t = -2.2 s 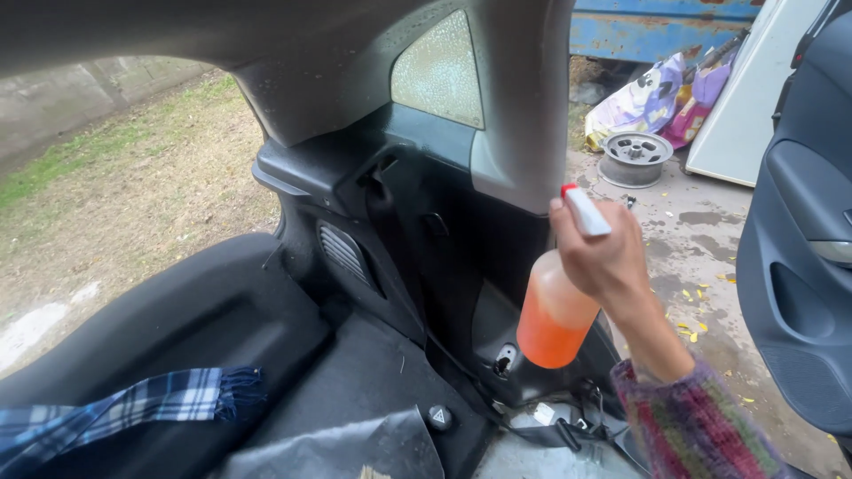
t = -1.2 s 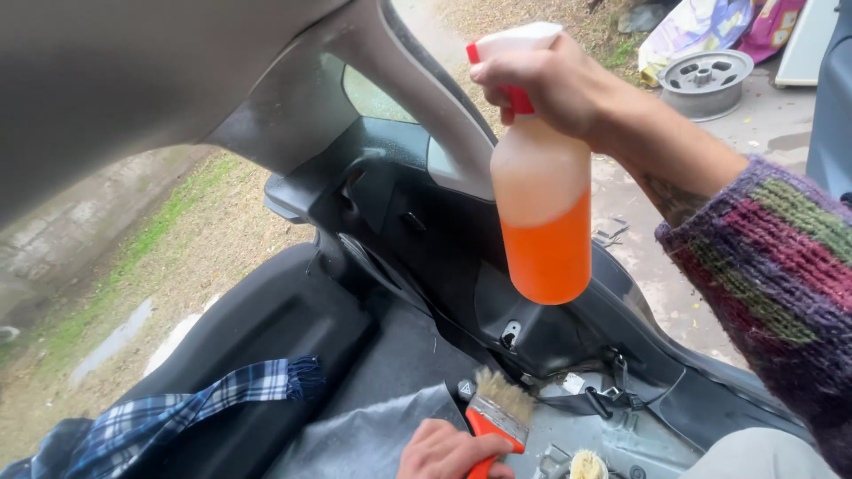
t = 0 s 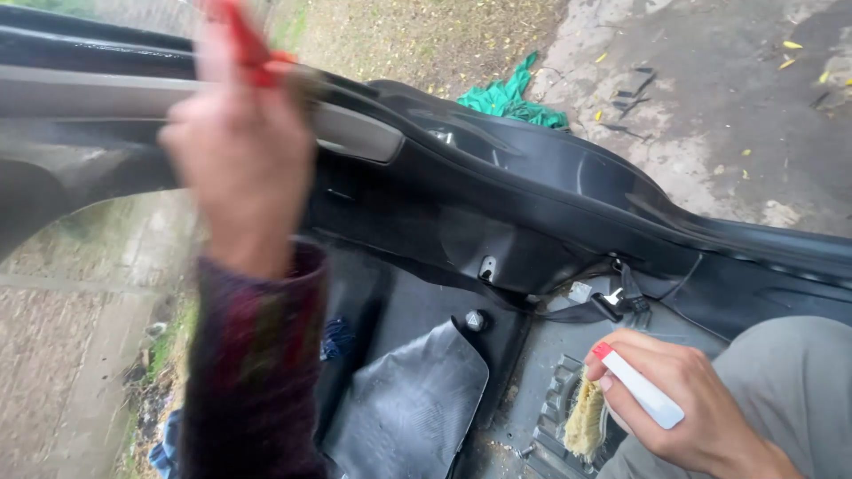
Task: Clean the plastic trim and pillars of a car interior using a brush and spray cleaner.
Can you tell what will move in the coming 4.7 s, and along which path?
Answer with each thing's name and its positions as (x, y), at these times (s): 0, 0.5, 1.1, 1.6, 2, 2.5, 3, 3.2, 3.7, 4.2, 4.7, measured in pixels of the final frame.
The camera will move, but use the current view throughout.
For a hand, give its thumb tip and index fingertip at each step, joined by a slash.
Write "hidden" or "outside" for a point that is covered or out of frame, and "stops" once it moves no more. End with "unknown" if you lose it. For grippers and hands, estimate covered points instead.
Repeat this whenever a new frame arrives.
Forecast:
spray bottle with orange liquid: (632, 406) (655, 419) (658, 404) (662, 380) (671, 369) (683, 398) (657, 416) (650, 409) (640, 419) (672, 416) (730, 388)
paintbrush with orange handle: (264, 60) (336, 73) (278, 100) (372, 123) (214, 125) (132, 154) (394, 172) (359, 170) (414, 158) (364, 178) (304, 153)
left hand: (329, 74)/(276, 24) (329, 76)/(287, 46) (353, 118)/(345, 97) (334, 117)/(336, 104) (228, 97)/(229, 110) (239, 139)/(247, 156) (370, 170)/(370, 172) (371, 178)/(370, 176) (388, 176)/(392, 171) (349, 174)/(344, 186) (300, 141)/(300, 147)
right hand: (609, 375)/(605, 364) (626, 393)/(616, 384) (629, 380)/(617, 372) (649, 369)/(639, 363) (659, 365)/(651, 357) (669, 382)/(658, 369) (655, 394)/(639, 380) (655, 394)/(638, 380) (641, 416)/(624, 400) (685, 406)/(667, 393) (758, 373)/(748, 358)

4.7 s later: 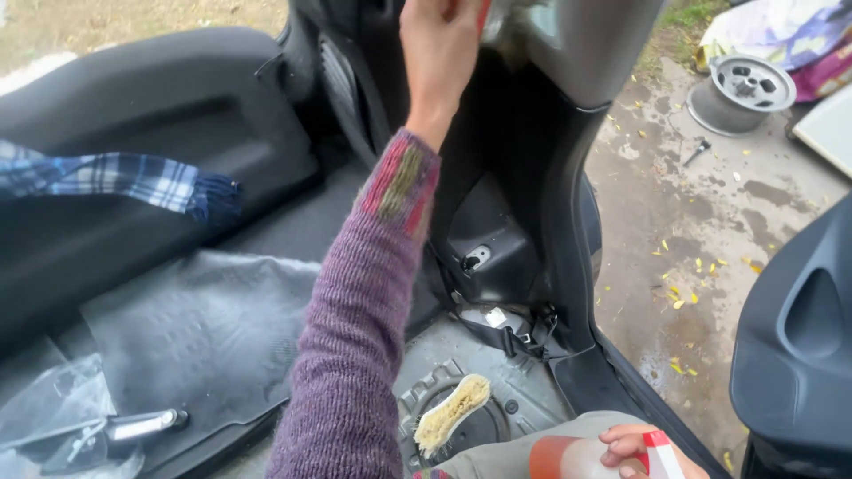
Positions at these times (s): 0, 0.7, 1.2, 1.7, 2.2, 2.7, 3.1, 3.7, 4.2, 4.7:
spray bottle with orange liquid: (592, 462) (612, 449) (620, 460) (623, 469) (652, 471) (698, 352) (604, 236) (655, 252) (708, 305) (757, 313)
paintbrush with orange handle: (485, 16) outside (593, 6) (604, 112) (580, 94) outside outside outside outside outside
left hand: (500, 0)/(488, 6) outside outside (654, 88)/(647, 85) (626, 62)/(626, 69) outside outside outside outside outside
right hand: (619, 461)/(619, 448) (646, 430)/(643, 425) (671, 462)/(657, 451) (666, 470)/(668, 462) (703, 478)/(706, 467) (735, 258)/(703, 252) (639, 124)/(625, 125) (725, 128)/(697, 132) (813, 167)/(766, 177) outside

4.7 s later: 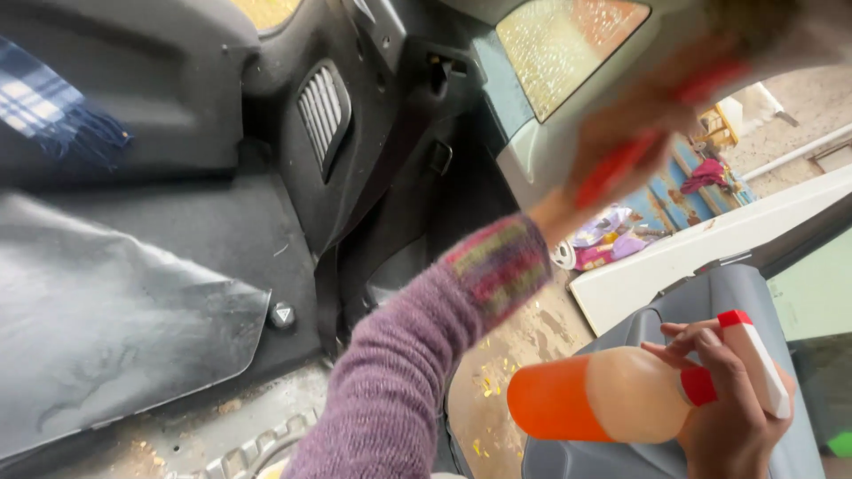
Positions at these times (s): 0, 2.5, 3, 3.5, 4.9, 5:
spray bottle with orange liquid: (632, 395) hidden hidden hidden (531, 252) (534, 270)
paintbrush with orange handle: (679, 106) (414, 10) (459, 17) (494, 29) (519, 33) (505, 32)
left hand: (664, 92)/(662, 105) (405, 7)/(420, 15) (450, 7)/(469, 13) (475, 30)/(499, 36) (510, 29)/(520, 37) (513, 25)/(518, 35)

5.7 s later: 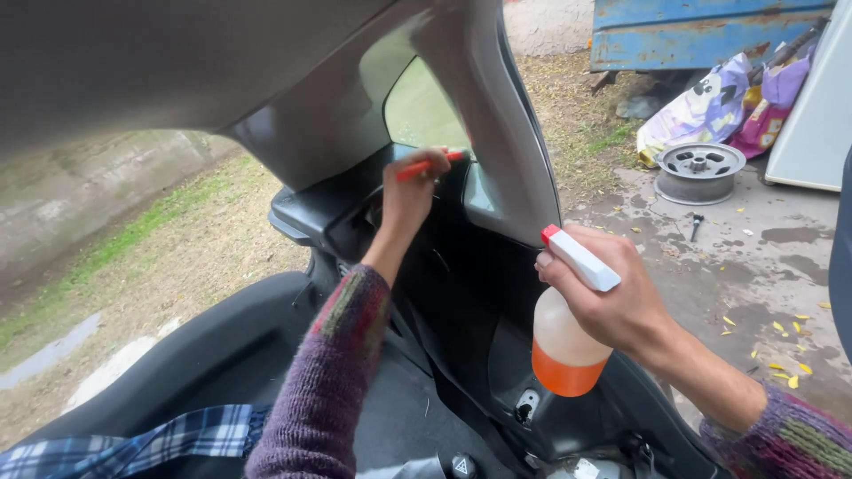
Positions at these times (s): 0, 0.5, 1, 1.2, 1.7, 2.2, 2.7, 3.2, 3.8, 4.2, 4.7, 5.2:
spray bottle with orange liquid: (571, 326) (584, 331) (625, 333) (619, 348) (643, 349) (633, 369) (647, 364) (665, 377) (668, 393) (635, 409) (620, 414) (625, 413)
paintbrush with orange handle: (439, 161) (374, 121) (355, 146) (376, 153) (346, 152) (350, 157) (350, 148) (367, 151) (328, 162) (265, 175) (275, 185) (272, 192)
left hand: (423, 149)/(433, 145) (384, 129)/(393, 130) (358, 152)/(360, 156) (367, 159)/(367, 162) (340, 157)/(347, 150) (352, 147)/(359, 145) (360, 138)/(371, 131) (358, 136)/(371, 138) (315, 152)/(332, 154) (291, 159)/(305, 165) (279, 185)/(286, 185) (271, 191)/(280, 190)
right hand: (543, 258)/(553, 269) (559, 262)/(564, 270) (604, 269)/(609, 275) (603, 287)/(603, 291) (626, 294)/(624, 300) (611, 308)/(621, 316) (627, 302)/(635, 311) (639, 317)/(643, 320) (643, 336)/(642, 341) (617, 353)/(620, 357) (599, 358)/(597, 360) (605, 350)/(605, 358)

